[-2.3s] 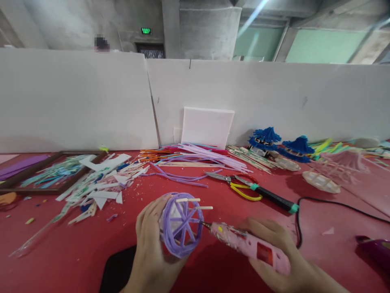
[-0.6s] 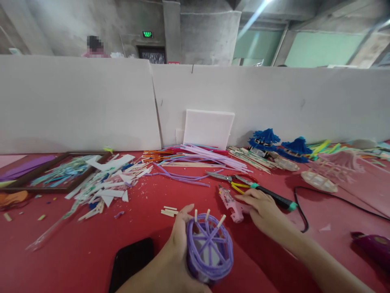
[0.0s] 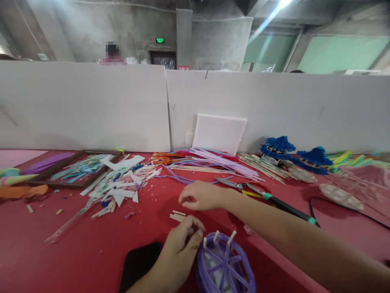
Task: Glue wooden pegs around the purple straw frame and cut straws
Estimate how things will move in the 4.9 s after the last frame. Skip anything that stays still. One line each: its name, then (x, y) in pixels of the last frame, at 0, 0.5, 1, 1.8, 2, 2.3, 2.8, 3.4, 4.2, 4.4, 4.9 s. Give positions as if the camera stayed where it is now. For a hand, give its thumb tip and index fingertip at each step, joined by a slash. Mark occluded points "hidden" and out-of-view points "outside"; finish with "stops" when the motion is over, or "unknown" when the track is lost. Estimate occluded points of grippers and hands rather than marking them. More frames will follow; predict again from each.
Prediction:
short wooden peg: (179, 213) (179, 213) (179, 213) (179, 213) (179, 213) (220, 207) (225, 212) (234, 220) (236, 223) (232, 228) (225, 230)
left hand: (203, 229)/(203, 237) (199, 228)/(201, 227) (204, 240)/(210, 243) (194, 234)/(204, 227) (173, 218)/(185, 206) (169, 218)/(175, 208) (184, 217)/(192, 221) outside/(213, 222) outside/(202, 206) outside/(204, 204) outside/(210, 206)
right hand: (186, 206)/(181, 207) (177, 213)/(176, 210) (186, 205)/(185, 204) (219, 195)/(215, 200) (224, 204)/(227, 208) (220, 209)/(224, 203) (197, 211)/(198, 214) (232, 221)/(231, 216) (237, 220)/(236, 217) (234, 226)/(231, 222) (227, 227)/(224, 225)

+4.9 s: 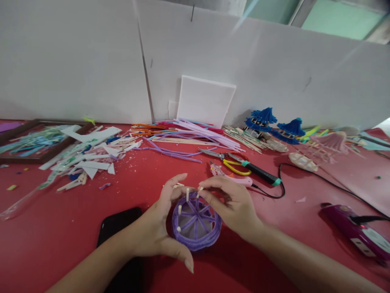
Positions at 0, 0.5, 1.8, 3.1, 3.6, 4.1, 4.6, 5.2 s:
purple straw frame: (196, 221) (196, 221) (196, 223) hidden (190, 208) stops
short wooden peg: (199, 192) (199, 193) (199, 191) hidden (185, 184) stops
right hand: (203, 191)/(200, 189) (202, 192)/(200, 191) (202, 193)/(197, 176) (224, 204)/(224, 185) (210, 233)/(210, 199) (202, 233)/(201, 218) (200, 228)/(203, 224) (201, 234)/(201, 222)

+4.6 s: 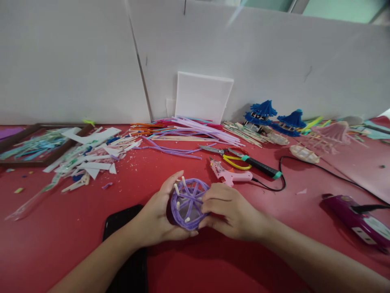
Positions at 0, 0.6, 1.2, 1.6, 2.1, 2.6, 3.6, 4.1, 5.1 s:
purple straw frame: (190, 204) (190, 204) (189, 200) (187, 205) (187, 203) (189, 204) (198, 228) stops
short wooden peg: (184, 182) (183, 182) (179, 180) (178, 184) (177, 184) (178, 184) (182, 189) (185, 192) hidden
left hand: (193, 233)/(181, 174) (196, 234)/(184, 173) (196, 229)/(180, 171) (193, 242)/(185, 178) (194, 236)/(185, 178) (196, 243)/(179, 171) (205, 257)/(205, 195) (203, 267)/(202, 188) (202, 265)/(204, 198)
right hand: (200, 222)/(203, 219) (200, 228)/(201, 217) (201, 223)/(197, 206) (192, 230)/(193, 221) (192, 225)/(193, 220) (216, 190)/(209, 181) (199, 205)/(185, 197) (187, 195)/(174, 189) (194, 196)/(188, 200)

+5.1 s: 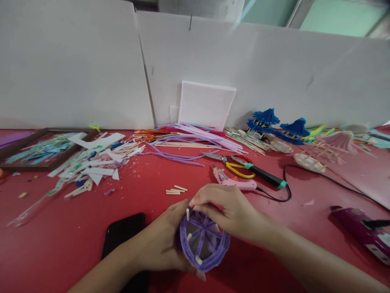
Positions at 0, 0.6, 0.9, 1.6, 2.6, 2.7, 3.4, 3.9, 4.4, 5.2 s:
purple straw frame: (204, 238) (204, 237) (202, 227) (200, 222) (204, 230) (205, 231) (206, 237) (200, 225) (199, 223) (201, 230)
pink hot glue gun: (234, 182) (234, 182) (234, 182) (234, 182) (234, 182) (234, 182) (234, 182) (234, 182) (224, 180) (230, 184)
short wooden peg: hidden (197, 203) (192, 199) (183, 207) (188, 208) (189, 208) (190, 212) (183, 208) (183, 204) (188, 207)
left hand: (207, 282)/(208, 207) (205, 279)/(207, 204) (207, 271)/(202, 194) (208, 262)/(207, 202) (205, 261)/(207, 207) (205, 261)/(208, 209) (209, 270)/(207, 224) (201, 265)/(189, 186) (190, 255)/(198, 192) (189, 269)/(211, 228)
right hand: (198, 205)/(192, 210) (200, 209)/(192, 187) (219, 201)/(212, 193) (211, 202)/(204, 199) (210, 201)/(210, 207) (207, 202)/(205, 204) (210, 195)/(203, 200) (246, 191)/(232, 177) (236, 190)/(227, 177) (225, 188)/(225, 191)

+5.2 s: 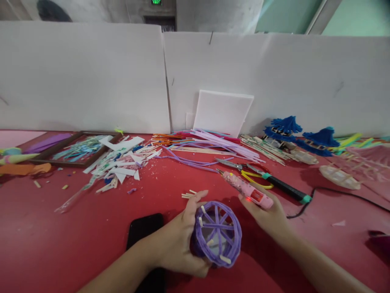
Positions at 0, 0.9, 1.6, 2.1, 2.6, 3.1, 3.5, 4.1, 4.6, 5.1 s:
purple straw frame: (217, 234) (215, 228) (213, 224) (217, 231) (218, 243) stops
pink hot glue gun: (249, 191) (255, 188) (265, 191) (237, 194) (246, 193) stops
short wooden peg: (204, 210) (204, 203) (201, 201) (206, 204) (207, 208) (209, 209) hidden hidden hidden (211, 208)
left hand: (205, 270)/(227, 233) (223, 273)/(207, 184) (226, 264)/(221, 204) (228, 289)/(228, 221) (221, 286)/(221, 204) (220, 287)/(224, 211) (219, 288)/(221, 217) (218, 289)/(221, 211) (218, 288)/(224, 216) (216, 290)/(224, 210)
right hand: (241, 194)/(241, 198) (245, 194)/(243, 198) (249, 193)/(245, 192) (255, 201)/(239, 189) (211, 211)/(197, 208) (213, 207)/(207, 210) (216, 207)/(208, 213) (213, 208)/(207, 212) (214, 207)/(209, 213) (212, 208)/(203, 202)

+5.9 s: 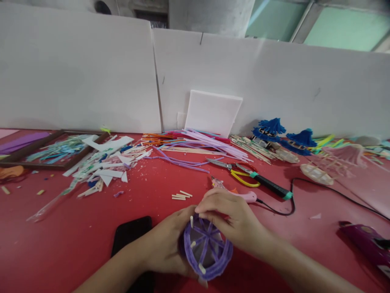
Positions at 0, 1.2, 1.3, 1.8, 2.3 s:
purple straw frame: (208, 247) (209, 247) (208, 246) (206, 239) (199, 224)
pink hot glue gun: (235, 194) (235, 194) (235, 194) (227, 196) (254, 189)
short wooden peg: hidden (201, 213) (200, 211) (196, 209) (189, 199)
left hand: (209, 291)/(213, 217) outside/(214, 213) outside/(213, 212) outside/(206, 204) (207, 266)/(198, 193)
right hand: (202, 211)/(196, 216) (204, 212)/(193, 210) (208, 211)/(196, 200) (245, 202)/(230, 186) (249, 197)/(247, 202)

